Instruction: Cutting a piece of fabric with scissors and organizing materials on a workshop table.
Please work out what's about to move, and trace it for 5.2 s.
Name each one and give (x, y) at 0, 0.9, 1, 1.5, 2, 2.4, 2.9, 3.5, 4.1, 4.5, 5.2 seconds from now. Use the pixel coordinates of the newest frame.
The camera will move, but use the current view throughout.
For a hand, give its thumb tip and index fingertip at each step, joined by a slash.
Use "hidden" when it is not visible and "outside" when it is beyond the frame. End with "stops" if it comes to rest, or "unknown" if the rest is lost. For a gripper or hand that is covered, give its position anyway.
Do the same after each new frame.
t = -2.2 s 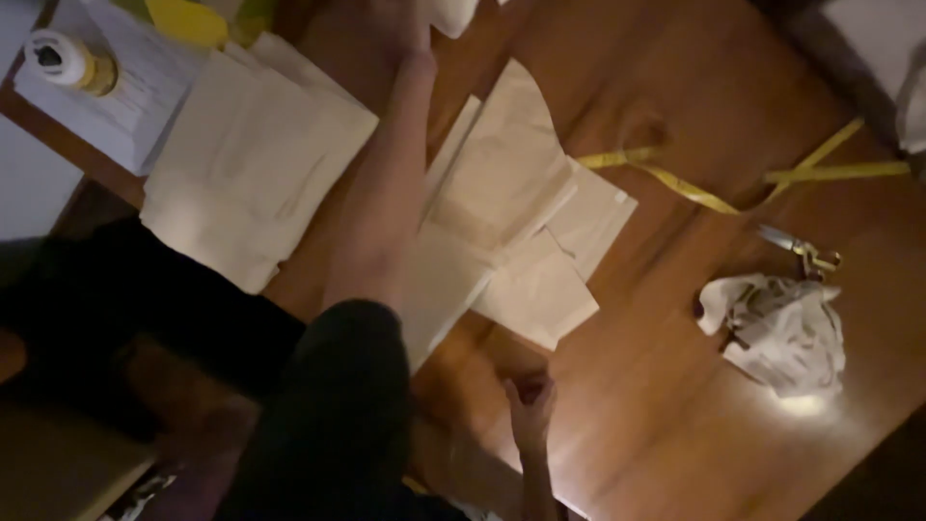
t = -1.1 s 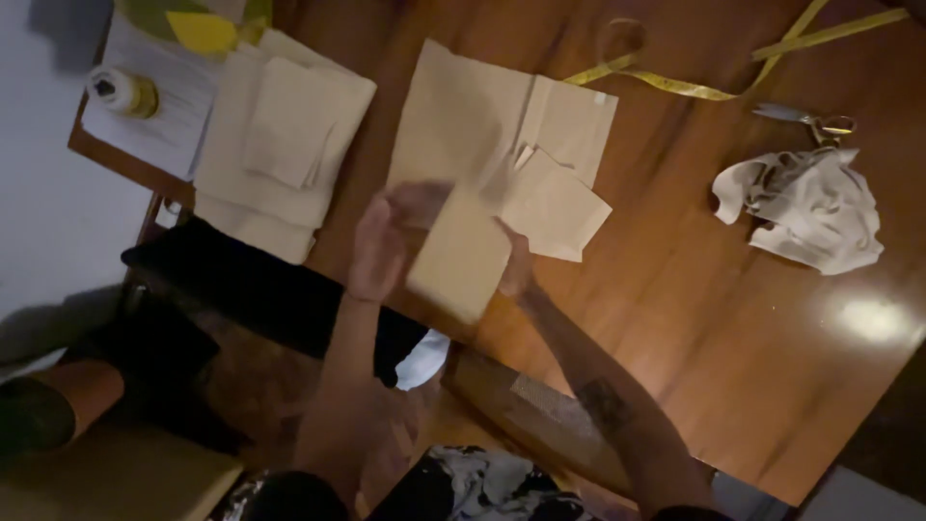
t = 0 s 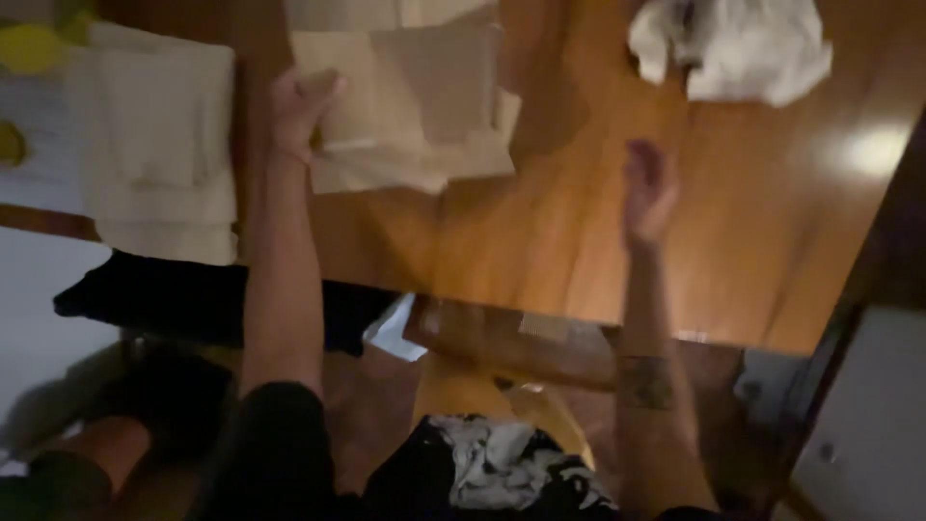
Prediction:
folded brown paper pattern piece: (412, 90) hidden hidden hidden hidden hidden (472, 108) stops
large brown paper pattern sheet: (398, 162) hidden hidden hidden hidden hidden (476, 112) stops
brown pattern piece with white edges: hidden (634, 327) (634, 327) (607, 336) (578, 363) (563, 452) outside (459, 87) (492, 41) stops
plain brown pattern piece: hidden (577, 357) (577, 357) (577, 357) (537, 379) (524, 480) outside outside (508, 60) stops
wooden chair: (506, 347) (506, 347) (506, 347) (506, 347) (506, 347) (506, 347) (506, 347) (506, 347) (506, 347) (500, 322) (502, 349)
cream fabric piece: hidden (620, 252) (620, 252) (620, 252) (620, 252) (620, 252) (620, 252) (620, 252) (620, 252) (620, 252) (544, 325)
left hand: (329, 90)/(319, 75) (579, 311)/(570, 288) (571, 325)/(560, 302) unknown
right hand: (633, 163)/(637, 146) (677, 364)/(671, 357) (661, 349)/(651, 344) (599, 322)/(606, 294) (572, 360)/(579, 336) (552, 441)/(555, 423) (631, 463)/(623, 445) outside/(558, 24) (566, 325)/(554, 322) (537, 293)/(531, 276) (557, 372)/(558, 345)

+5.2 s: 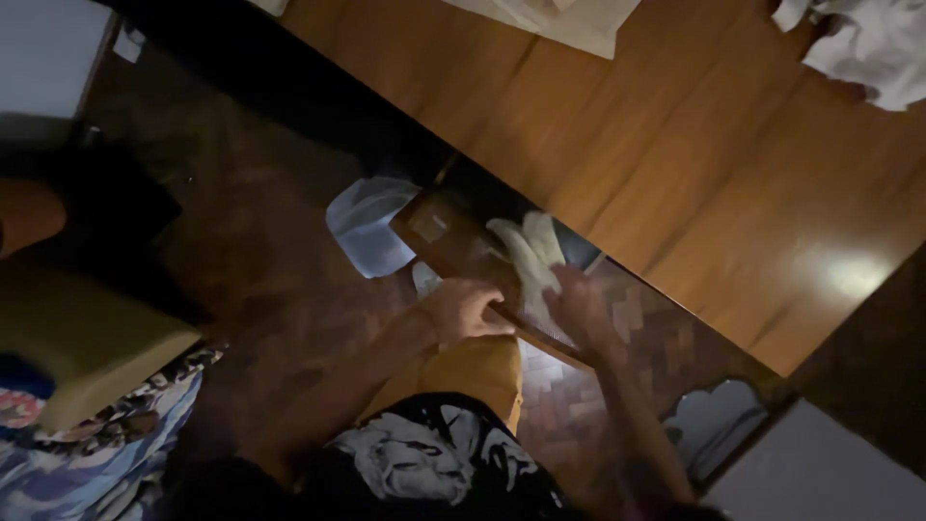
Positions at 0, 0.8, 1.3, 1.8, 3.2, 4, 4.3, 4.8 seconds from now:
wooden chair: (485, 282) (538, 300) (538, 300) (538, 300) (538, 300) (538, 300) (590, 362) (535, 313)
cream fabric piece: (532, 260) (497, 275) (497, 277) (497, 278) hidden (540, 365) stops
white plastic bag: (372, 224) (372, 224) (366, 224) (380, 228) (616, 418) (594, 308) (586, 303) (587, 279)
left hand: (508, 329)/(497, 302) (421, 294)/(415, 267) (428, 223)/(416, 199) (379, 241)/(376, 230) (583, 466)/(602, 441) (520, 277)/(550, 266) (510, 320)/(547, 279) (511, 282)/(533, 273)
right hand: (544, 292)/(549, 269) (453, 312)/(470, 263) unknown

